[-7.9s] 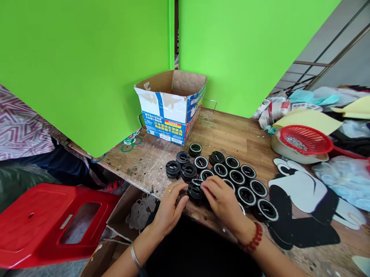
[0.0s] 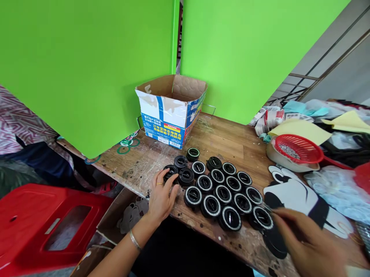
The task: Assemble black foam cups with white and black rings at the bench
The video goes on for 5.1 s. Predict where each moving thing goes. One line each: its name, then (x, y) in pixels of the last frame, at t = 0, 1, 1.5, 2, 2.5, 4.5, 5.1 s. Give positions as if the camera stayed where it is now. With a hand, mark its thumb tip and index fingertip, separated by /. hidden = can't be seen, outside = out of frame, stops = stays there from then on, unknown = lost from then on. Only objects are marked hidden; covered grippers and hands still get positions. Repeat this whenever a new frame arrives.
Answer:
white ring: (263, 214) (186, 175) stops
white ring: hidden hidden hidden hidden (330, 272) hidden (232, 221)
white backing paper square: hidden hidden hidden hidden (331, 276) hidden (231, 206)
left hand: (174, 184)/(177, 175) (176, 185)/(180, 175) (177, 185)/(175, 171) (180, 186)/(182, 170) (182, 187)/(183, 170) (176, 184)/(174, 173) (250, 219)/(235, 198)
right hand: (262, 214)/(260, 209) (193, 182)/(188, 183) (298, 239)/(291, 234) (328, 276)/(327, 260) outside unknown

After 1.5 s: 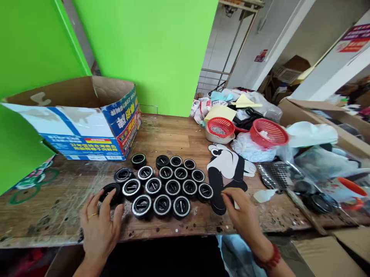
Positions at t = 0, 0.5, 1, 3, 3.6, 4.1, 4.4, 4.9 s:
white ring: hidden hidden hidden hidden (169, 188) (164, 158) (163, 160) (162, 161)
white ring: hidden hidden (248, 204) hidden (171, 213) (138, 221) (129, 228) (133, 223)
white backing paper square: hidden hidden (249, 206) hidden (173, 198) (145, 203) (138, 209) (139, 207)
left hand: (118, 204)/(114, 190) (121, 204)/(117, 186) (123, 204)/(118, 185) (115, 204)/(112, 192) (184, 202)/(177, 188) (148, 203)/(143, 194) (141, 208)/(138, 198) (142, 209)/(138, 197)
right hand: (224, 195)/(220, 194) (247, 208)/(246, 197) (268, 239)/(269, 236) unknown

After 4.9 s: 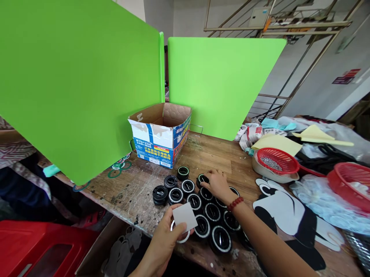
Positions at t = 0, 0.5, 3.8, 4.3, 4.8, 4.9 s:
white ring: (180, 231) (163, 210) hidden (161, 192) stops
white backing paper square: (184, 218) (202, 203) hidden hidden hidden hidden
left hand: (189, 221)/(183, 208) (165, 195)/(169, 197) unknown
right hand: (201, 182)/(203, 180) (200, 198)/(201, 198) unknown

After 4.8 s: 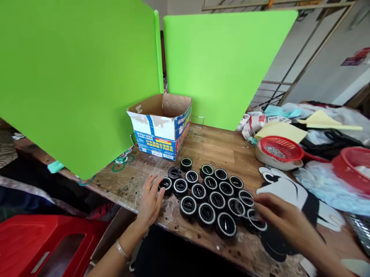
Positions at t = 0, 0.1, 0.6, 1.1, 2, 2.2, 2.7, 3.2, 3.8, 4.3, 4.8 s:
white ring: hidden (210, 184) (174, 173) stops
black foam strip: (271, 222) (271, 222) (271, 222) (271, 222) (271, 222) (271, 222) (271, 222) (279, 207) (298, 219) (222, 208) (218, 228)
left hand: (162, 188)/(164, 179) (162, 186)/(163, 177) (169, 180)/(170, 172) (173, 181)/(171, 174) (203, 228)/(209, 212) (203, 231)/(210, 215) (215, 249)/(226, 243) (231, 247)/(238, 256) (216, 196)/(212, 185) (235, 230)/(234, 221) (225, 230)/(222, 232)

